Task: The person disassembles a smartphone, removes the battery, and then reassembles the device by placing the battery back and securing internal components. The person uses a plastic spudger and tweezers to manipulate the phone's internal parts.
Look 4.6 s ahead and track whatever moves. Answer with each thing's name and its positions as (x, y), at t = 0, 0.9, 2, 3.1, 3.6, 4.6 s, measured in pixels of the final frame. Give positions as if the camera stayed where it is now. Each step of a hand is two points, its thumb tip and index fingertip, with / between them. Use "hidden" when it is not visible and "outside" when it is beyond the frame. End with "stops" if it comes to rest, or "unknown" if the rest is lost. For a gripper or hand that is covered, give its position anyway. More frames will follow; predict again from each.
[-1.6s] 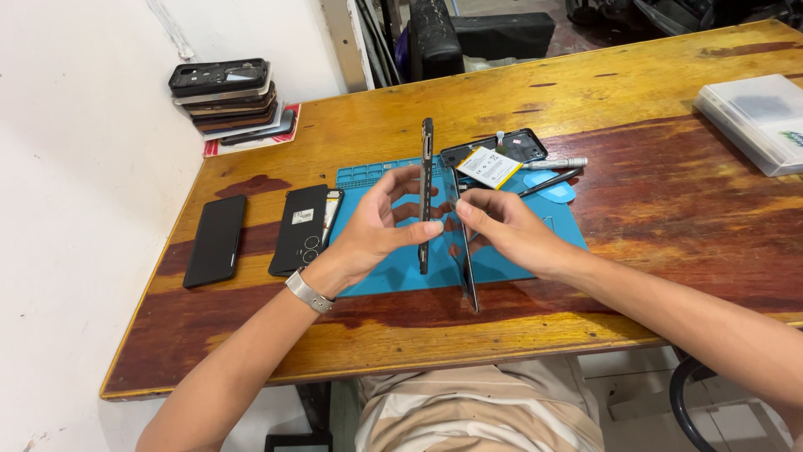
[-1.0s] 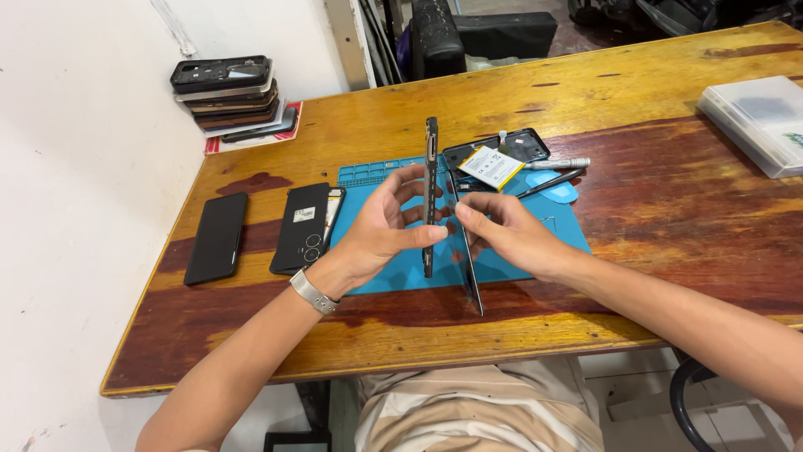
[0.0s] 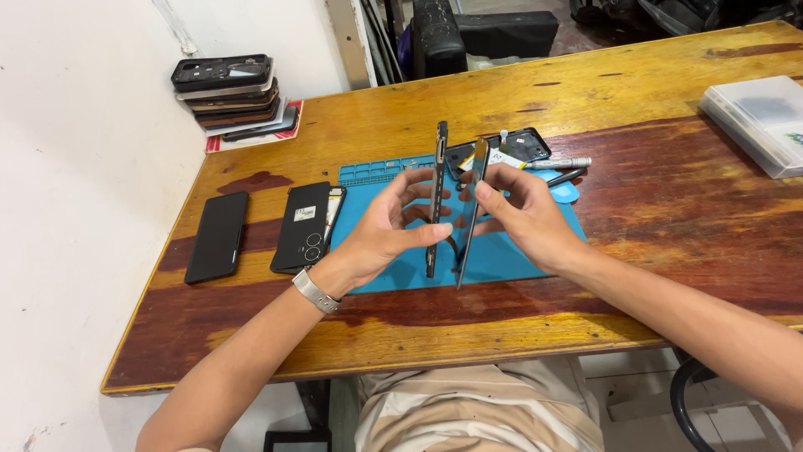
opened phone chassis with circuit boards: (437, 200) (451, 204) (459, 194) (469, 182) stops
left hand: (444, 231)/(443, 175) (451, 242)/(427, 173) (459, 241)/(452, 205) (465, 258)/(458, 237) (468, 265)/(462, 243) (468, 253)/(448, 208)
right hand: (481, 187)/(465, 189) (480, 186)/(468, 173) (484, 174)/(469, 179) (496, 159)/(483, 168) stops

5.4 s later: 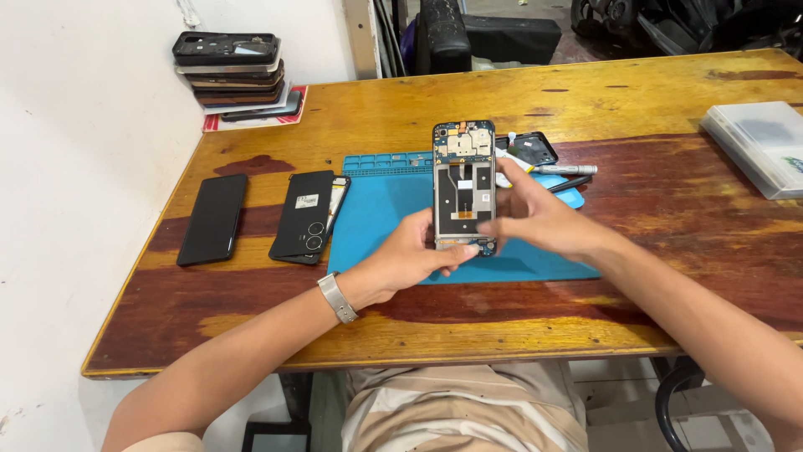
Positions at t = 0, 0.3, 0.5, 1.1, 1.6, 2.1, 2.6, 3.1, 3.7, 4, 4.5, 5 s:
opened phone chassis with circuit boards: (464, 190) (459, 191) (456, 200) (448, 248) (445, 250) (442, 249) (445, 250) (441, 246) (422, 250) (418, 248) (419, 250) (433, 249)
left hand: (475, 252)/(468, 239) (471, 251)/(467, 238) (467, 235)/(460, 216) (406, 275)/(409, 215) (409, 278)/(403, 224) (414, 280)/(421, 228) (444, 292)/(458, 242) (449, 286)/(460, 233) (389, 280)/(399, 229) (392, 281)/(399, 227) (394, 280)/(403, 228) (397, 280)/(404, 238)
right hand: (483, 229)/(477, 159) (491, 243)/(476, 169) (493, 244)/(467, 176) (510, 244)/(476, 236) (516, 205)/(512, 213) (516, 221)/(493, 213) (515, 238)/(491, 232) (503, 240)/(493, 231) (446, 277)/(416, 253) (424, 281)/(406, 258) (419, 283)/(410, 256) (439, 268)/(423, 239)

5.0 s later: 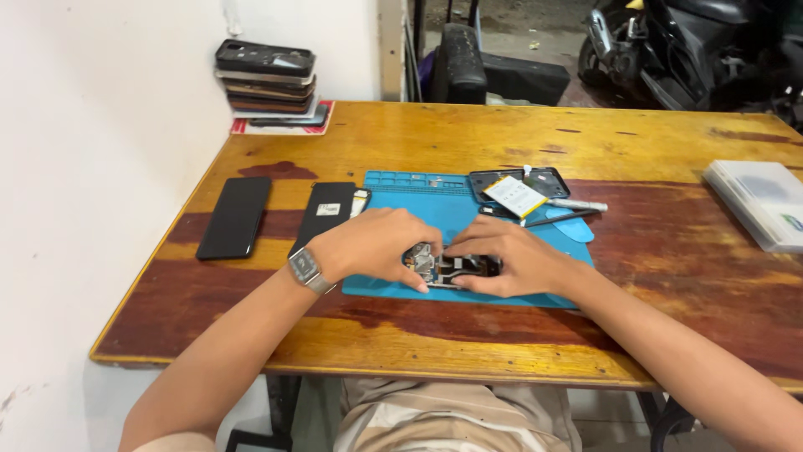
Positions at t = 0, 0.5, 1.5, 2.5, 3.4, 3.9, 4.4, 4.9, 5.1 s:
white phone battery with yellow edges: (516, 196) (516, 196) (516, 196) (516, 196) (514, 195) (519, 191) (468, 257) (472, 266) (473, 267)
left hand: (420, 294)/(429, 255) (423, 295)/(432, 254) (424, 296)/(435, 265) (425, 296)/(429, 262) (436, 296)/(431, 270) (440, 303)/(435, 271) (431, 294)/(437, 225) (439, 295)/(440, 240) (437, 293)/(432, 250)
right hand: (462, 286)/(448, 258) (451, 298)/(445, 266) (455, 307)/(446, 276) (445, 303)/(451, 277) (504, 215)/(520, 183) (516, 209)/(530, 174) (480, 281)/(464, 239) (485, 288)/(467, 238) (484, 287)/(470, 249)

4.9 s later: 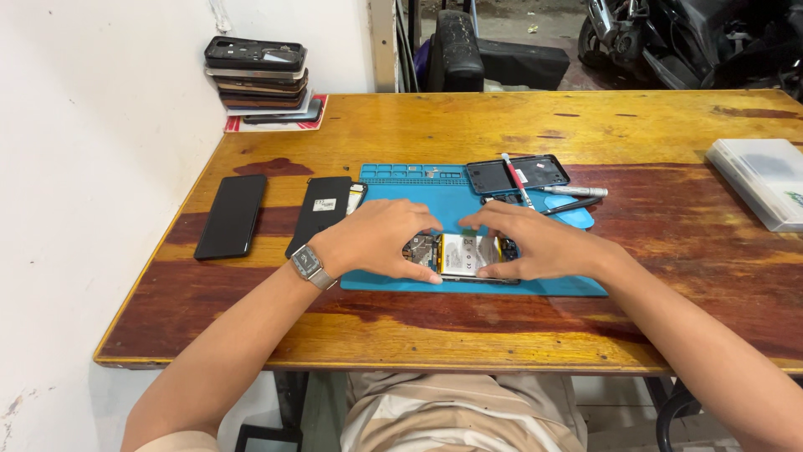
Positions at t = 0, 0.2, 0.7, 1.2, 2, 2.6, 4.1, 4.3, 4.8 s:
left hand: (435, 287)/(435, 231) (434, 285)/(427, 241) (433, 286)/(423, 244) (428, 284)/(427, 247) (428, 283)/(430, 250) (427, 289)/(429, 244) (429, 288)/(420, 249) stops
right hand: (482, 277)/(462, 227) (481, 276)/(466, 238) (480, 280)/(473, 254) (482, 283)/(469, 252) (472, 277)/(465, 247) (455, 283)/(444, 243) stops

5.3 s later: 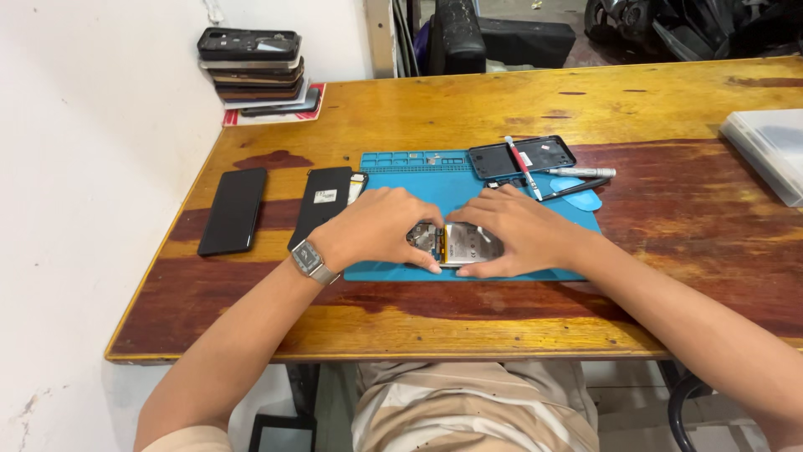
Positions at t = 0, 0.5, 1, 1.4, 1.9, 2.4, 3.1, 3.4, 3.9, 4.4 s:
left hand: (432, 276)/(431, 232) (436, 265)/(436, 235) (439, 273)/(436, 237) (449, 270)/(430, 238) (449, 276)/(432, 241) (449, 274)/(432, 241) (444, 279)/(430, 241) (441, 279)/(416, 241) (440, 280)/(428, 241) (445, 282)/(437, 232)
right hand: (465, 277)/(453, 222) (522, 167)/(529, 162) (536, 179)/(540, 171) (532, 226)/(512, 218) (529, 242)/(517, 233) (518, 241)/(517, 234) (514, 238)/(519, 237) (519, 229)/(520, 228) (520, 228)/(513, 228) (567, 165)/(557, 155)

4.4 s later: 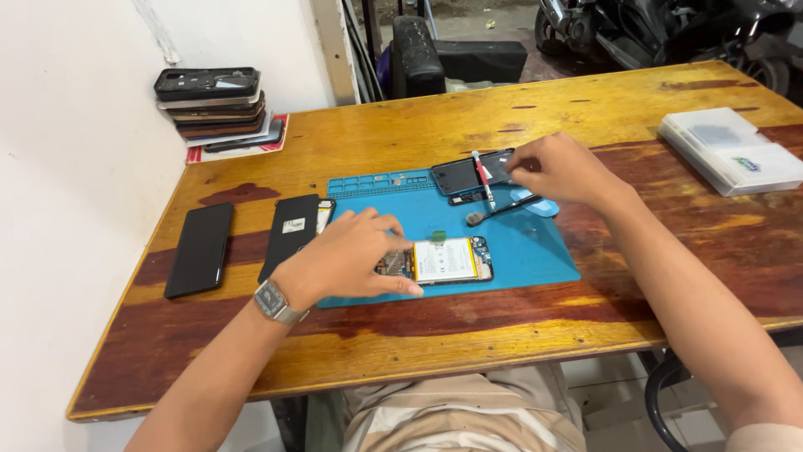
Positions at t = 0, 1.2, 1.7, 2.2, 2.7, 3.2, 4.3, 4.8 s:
opened phone chassis with circuit boards: (435, 261) (433, 260) (433, 263) (429, 260) (432, 260) (432, 260) (431, 256) (426, 247)
white phone battery with yellow edges: (444, 260) (444, 260) (444, 260) (444, 260) (444, 260) (444, 260) (444, 260) (433, 245)
black cleaning brush: (508, 206) (497, 212) (451, 242) (437, 259) (450, 232) (467, 257) (498, 256) (486, 245)
left hand: (414, 299)/(404, 250) (411, 295)/(388, 244) (407, 302)/(390, 243) (401, 306)/(387, 242) (396, 307)/(393, 241) (386, 300)/(398, 244) (394, 295)/(388, 243) (412, 283)/(428, 227)
right hand: (521, 175)/(512, 167) (503, 219)/(499, 209) (457, 236)/(453, 235) (445, 255)/(455, 255) (453, 234)/(462, 233) (470, 257)/(493, 253) (500, 261)/(537, 252) (487, 247)/(521, 240)

